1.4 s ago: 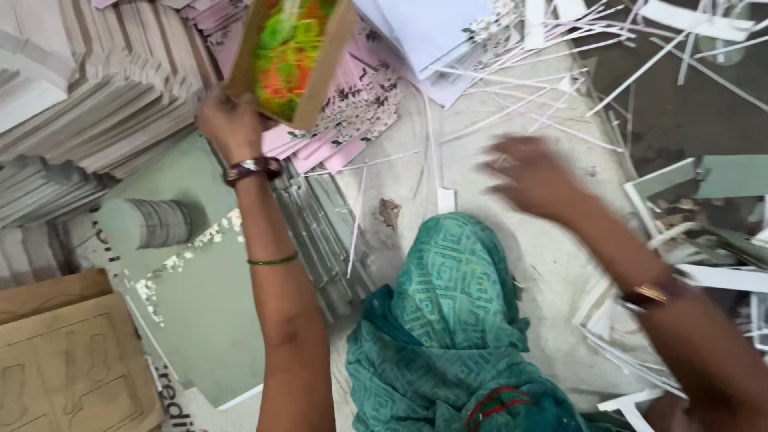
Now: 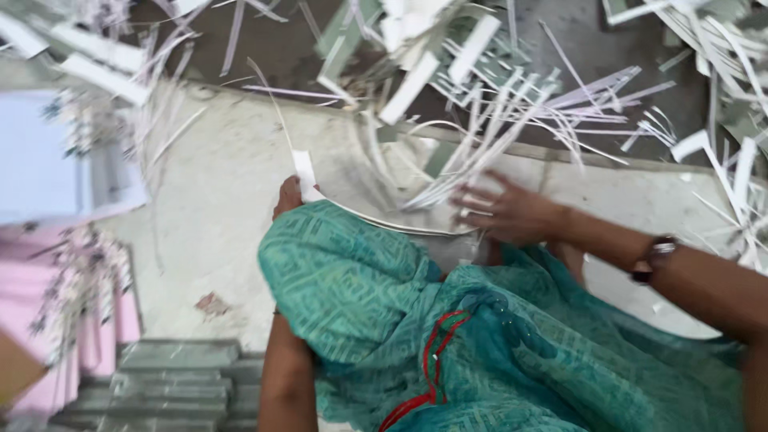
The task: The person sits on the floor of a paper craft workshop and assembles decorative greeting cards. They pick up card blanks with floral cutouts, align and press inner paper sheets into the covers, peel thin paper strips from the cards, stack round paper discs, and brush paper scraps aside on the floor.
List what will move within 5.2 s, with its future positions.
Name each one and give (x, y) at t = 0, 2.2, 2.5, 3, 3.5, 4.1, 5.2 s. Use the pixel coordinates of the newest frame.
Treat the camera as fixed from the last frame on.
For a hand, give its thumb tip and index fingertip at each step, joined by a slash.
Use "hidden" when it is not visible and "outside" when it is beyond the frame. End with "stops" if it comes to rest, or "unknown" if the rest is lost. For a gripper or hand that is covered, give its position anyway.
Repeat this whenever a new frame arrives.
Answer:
bunch of thin white paper strips: (474, 150) outside outside outside outside outside outside
left hand: (317, 196)/(300, 183) (446, 187)/(442, 164) (412, 208)/(418, 184) (400, 202)/(397, 188) (374, 183)/(360, 173) (575, 238)/(590, 241) (623, 203)/(650, 187)
right hand: (486, 226)/(457, 210) (637, 150)/(645, 121) (491, 282)/(487, 272) unknown

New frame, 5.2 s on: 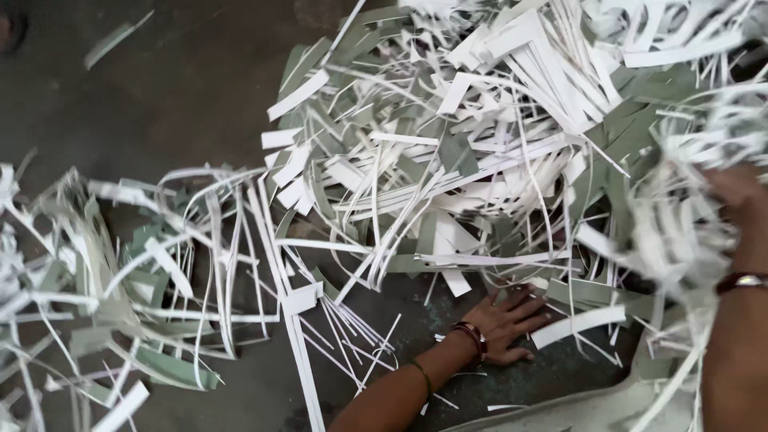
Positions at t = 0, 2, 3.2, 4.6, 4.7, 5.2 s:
heap of white and green paper scraps: (468, 144) (468, 144) (468, 144) (49, 357) (28, 376) outside
left hand: (531, 356)/(549, 315) (307, 425)/(291, 406) outside outside (101, 419)/(91, 419) outside
right hand: (657, 163)/(681, 138) (635, 272)/(709, 290) (577, 224)/(604, 211) (180, 418)/(155, 396) (130, 411)/(118, 393) outside

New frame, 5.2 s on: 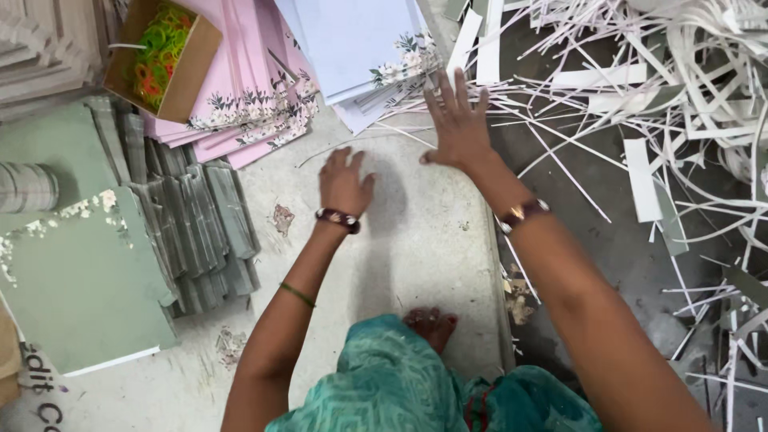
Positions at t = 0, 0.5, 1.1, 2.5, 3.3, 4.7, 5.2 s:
heap of white and green paper scraps: (690, 102) (690, 102) (690, 102) (743, 172) outside outside outside
left hand: (374, 176)/(365, 151) (407, 179)/(387, 146) (371, 145)/(363, 123) (471, 219)/(463, 217) (599, 216)/(610, 206) outside (598, 91)/(623, 57)
right hand: (422, 160)/(439, 88) (485, 97)/(483, 84) (657, 154)/(656, 120) (637, 334)/(682, 339) outside unknown

